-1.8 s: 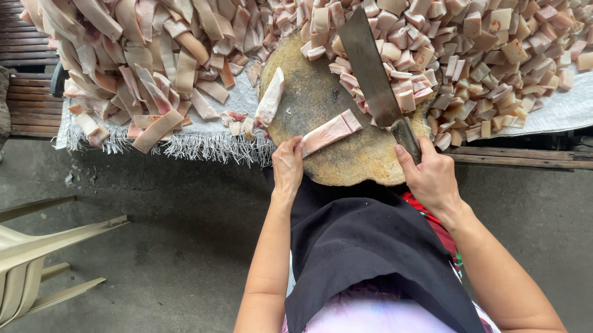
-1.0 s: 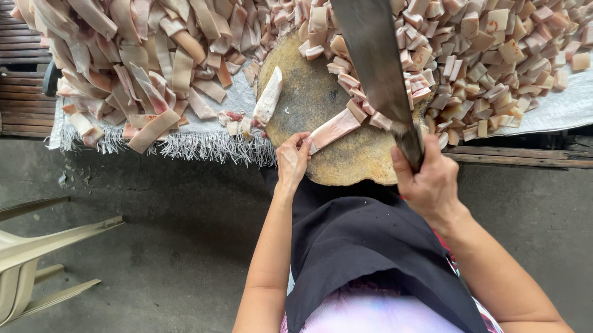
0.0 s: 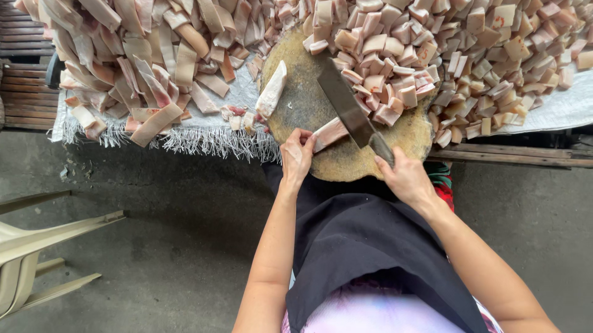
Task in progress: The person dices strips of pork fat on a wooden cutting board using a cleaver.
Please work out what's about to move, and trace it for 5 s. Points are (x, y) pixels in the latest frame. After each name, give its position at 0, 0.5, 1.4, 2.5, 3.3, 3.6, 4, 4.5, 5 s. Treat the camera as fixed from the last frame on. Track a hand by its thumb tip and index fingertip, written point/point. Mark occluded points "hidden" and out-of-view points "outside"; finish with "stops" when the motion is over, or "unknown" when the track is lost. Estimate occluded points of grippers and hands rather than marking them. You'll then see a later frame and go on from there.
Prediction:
steel cleaver: (352, 113) (391, 64) (348, 86) (352, 104) (370, 110) (358, 98) (337, 108) (341, 73) (354, 75)
pink pork fat strip: (329, 134) (339, 126) (330, 136) (332, 130) hidden hidden hidden hidden hidden
white tapered pork fat strip: (271, 91) (271, 91) (271, 91) (271, 91) (315, 110) (322, 122) (322, 129) (324, 125) (326, 125)
left hand: (313, 137)/(311, 137) (325, 128)/(324, 127) (314, 139)/(312, 137) (326, 125)/(325, 122) (298, 120)/(298, 113) (306, 132)/(303, 129) (305, 132)/(303, 128) (310, 130)/(308, 128) (314, 127)/(313, 123)
right hand: (378, 161)/(389, 160) (396, 146)/(409, 141) (372, 161)/(384, 154) (378, 158)/(390, 160) (394, 160)/(408, 161) (384, 152)/(395, 150) (361, 149)/(378, 147) (365, 147)/(378, 143) (379, 144)/(391, 140)

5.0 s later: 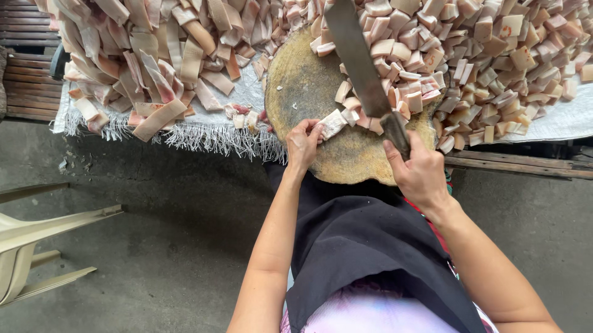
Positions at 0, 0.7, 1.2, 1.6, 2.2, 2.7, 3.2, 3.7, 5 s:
steel cleaver: (364, 76) (346, 78) (337, 106) (385, 76) (348, 90) (361, 96) (368, 93) (360, 94) (360, 93)
long pork fat strip: (158, 120) (158, 120) (158, 120) (158, 120) (158, 120) (156, 109) (155, 89) (306, 92) (325, 106)
red-tipped pork fat strip: hidden hidden hidden hidden hidden hidden hidden (300, 86) (278, 102)
heap of diced pork fat: (403, 57) (403, 57) (403, 57) (408, 58) (385, 57) stops
left hand: (319, 126)/(319, 122) (316, 123)/(314, 116) (326, 125)/(319, 117) (349, 123)/(321, 95) (280, 100)/(281, 82) (166, 118)/(151, 101) (177, 96)/(156, 90) (290, 114)/(284, 80) (320, 139)/(305, 130)
right hand: (386, 145)/(398, 143) (376, 152)/(387, 146) (364, 149)/(375, 155) (405, 126)/(403, 136) (377, 149)/(385, 149) (381, 141)/(394, 139) (383, 140)/(396, 138) (382, 145)/(394, 144) (376, 143)/(393, 142)

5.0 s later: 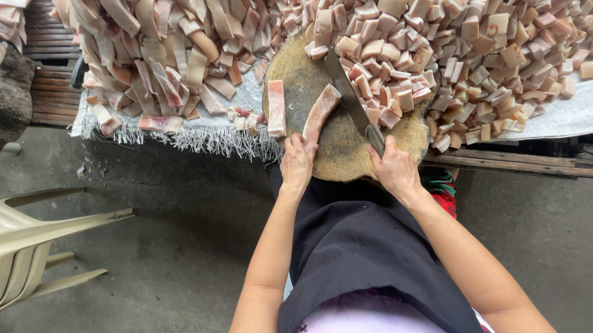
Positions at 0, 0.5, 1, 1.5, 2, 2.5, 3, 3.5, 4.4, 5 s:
steel cleaver: (352, 102) (349, 106) (327, 104) (371, 64) (332, 115) (375, 71) (458, 70) (481, 20) (405, 77) (448, 51)
long pork fat strip: (319, 115) (311, 133) (305, 134) (313, 134) (301, 142) (329, 119) stops
heap of diced pork fat: (389, 60) (389, 60) (389, 60) (389, 60) (389, 60) (389, 60) (388, 66) outside (389, 14) (359, 17)
left hand: (317, 146)/(302, 138) (289, 151)/(285, 141) (285, 151)/(282, 141) (292, 148)/(290, 139) (285, 149)/(284, 142) (314, 128)/(311, 119) (411, 118)/(407, 81) outside (309, 78)/(303, 73) (362, 53)/(344, 14)
right hand: (369, 148)/(386, 147) (371, 150)/(383, 148) (349, 147)/(366, 141) (382, 126)/(395, 124) (358, 160)/(373, 156) (401, 120)/(415, 118) (448, 134)/(459, 136) (452, 81)/(459, 82) (424, 144)/(433, 135) (436, 117)/(448, 115)

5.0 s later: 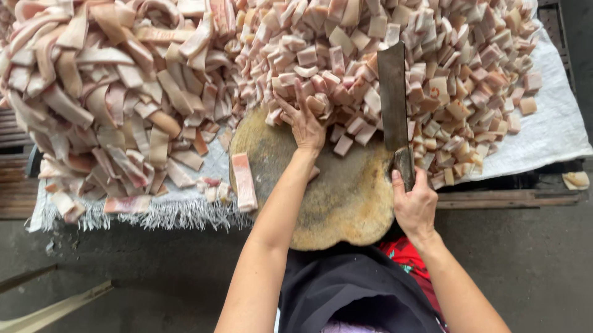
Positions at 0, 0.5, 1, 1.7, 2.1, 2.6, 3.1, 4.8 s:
steel cleaver: (395, 111) (403, 36) outside (423, 69) (416, 70) (430, 28) (445, 40) (458, 40)
heap of diced pork fat: (310, 83) (338, 11) (331, 19) (321, 32) (297, 35) (329, 54) (346, 64) (346, 64)
left hand: (320, 110)/(296, 82) (367, 27)/outside unknown
right hand: (395, 172)/(406, 168) (390, 104)/(397, 105) (410, 53)/(425, 52) (415, 146)/(424, 144) (406, 139)/(413, 139) (415, 105)/(422, 107) (434, 108)/(443, 111) (442, 105)/(450, 109)

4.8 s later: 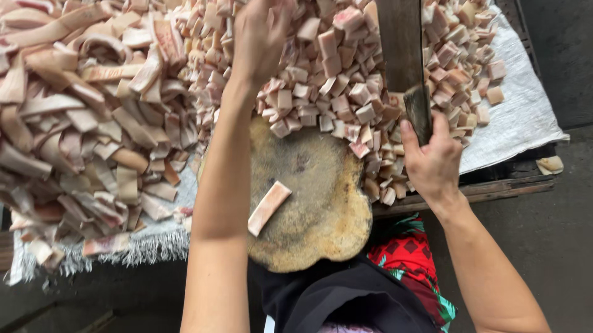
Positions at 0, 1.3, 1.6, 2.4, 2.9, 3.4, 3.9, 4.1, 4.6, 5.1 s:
steel cleaver: (406, 60) (312, 177) (321, 193) (319, 177) (315, 196) (300, 203) (297, 215) (303, 227) (330, 184) (299, 179)
long pork fat strip: (269, 208) (300, 210) (293, 219) (301, 212) (297, 218) (295, 219) (289, 226) hidden hidden hidden
red-tipped pork fat strip: (221, 212) (221, 212) (221, 212) (221, 212) (221, 212) (221, 212) (221, 212) (222, 209) (245, 196) (286, 205)
right hand: (402, 125)/(412, 126) (346, 246)/(359, 233) (352, 235)/(364, 230) (353, 239)/(363, 227) (345, 237)/(359, 235) (329, 244)/(342, 234) (341, 264)/(348, 251) (342, 263)/(351, 251) (357, 229)/(370, 221) (339, 243)/(349, 230)

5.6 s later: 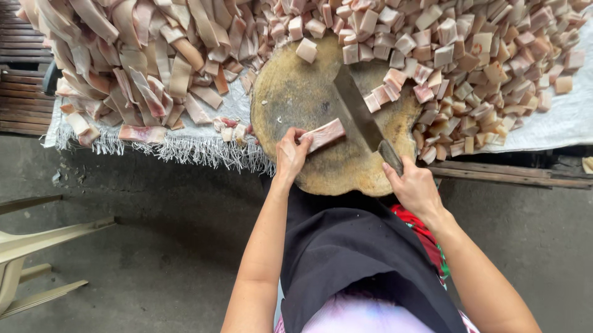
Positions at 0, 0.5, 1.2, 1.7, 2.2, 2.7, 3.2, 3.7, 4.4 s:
steel cleaver: (364, 118) (352, 121) (349, 116) (348, 98) (337, 96) (334, 119) (353, 116) (352, 102) (342, 97)
red-tipped pork fat strip: (322, 135) (331, 132) (333, 128) (341, 127) (334, 133) (335, 110) hidden hidden hidden
bunch of pork fat strips: hidden hidden hidden hidden hidden hidden outside outside (270, 56)
left hand: (309, 133)/(304, 130) (322, 129)/(316, 126) (326, 128)/(323, 127) (320, 124)/(317, 116) (332, 133)/(328, 126) (228, 39)/(208, 17) outside outside (261, 88)/(257, 57)
right hand: (385, 161)/(398, 162) (371, 162)/(386, 160) (370, 167)/(382, 166) (371, 162)/(385, 153) (357, 146)/(368, 149) (362, 160)/(373, 158) (370, 156)/(381, 153) (367, 145)/(380, 141) (364, 143)/(380, 142)

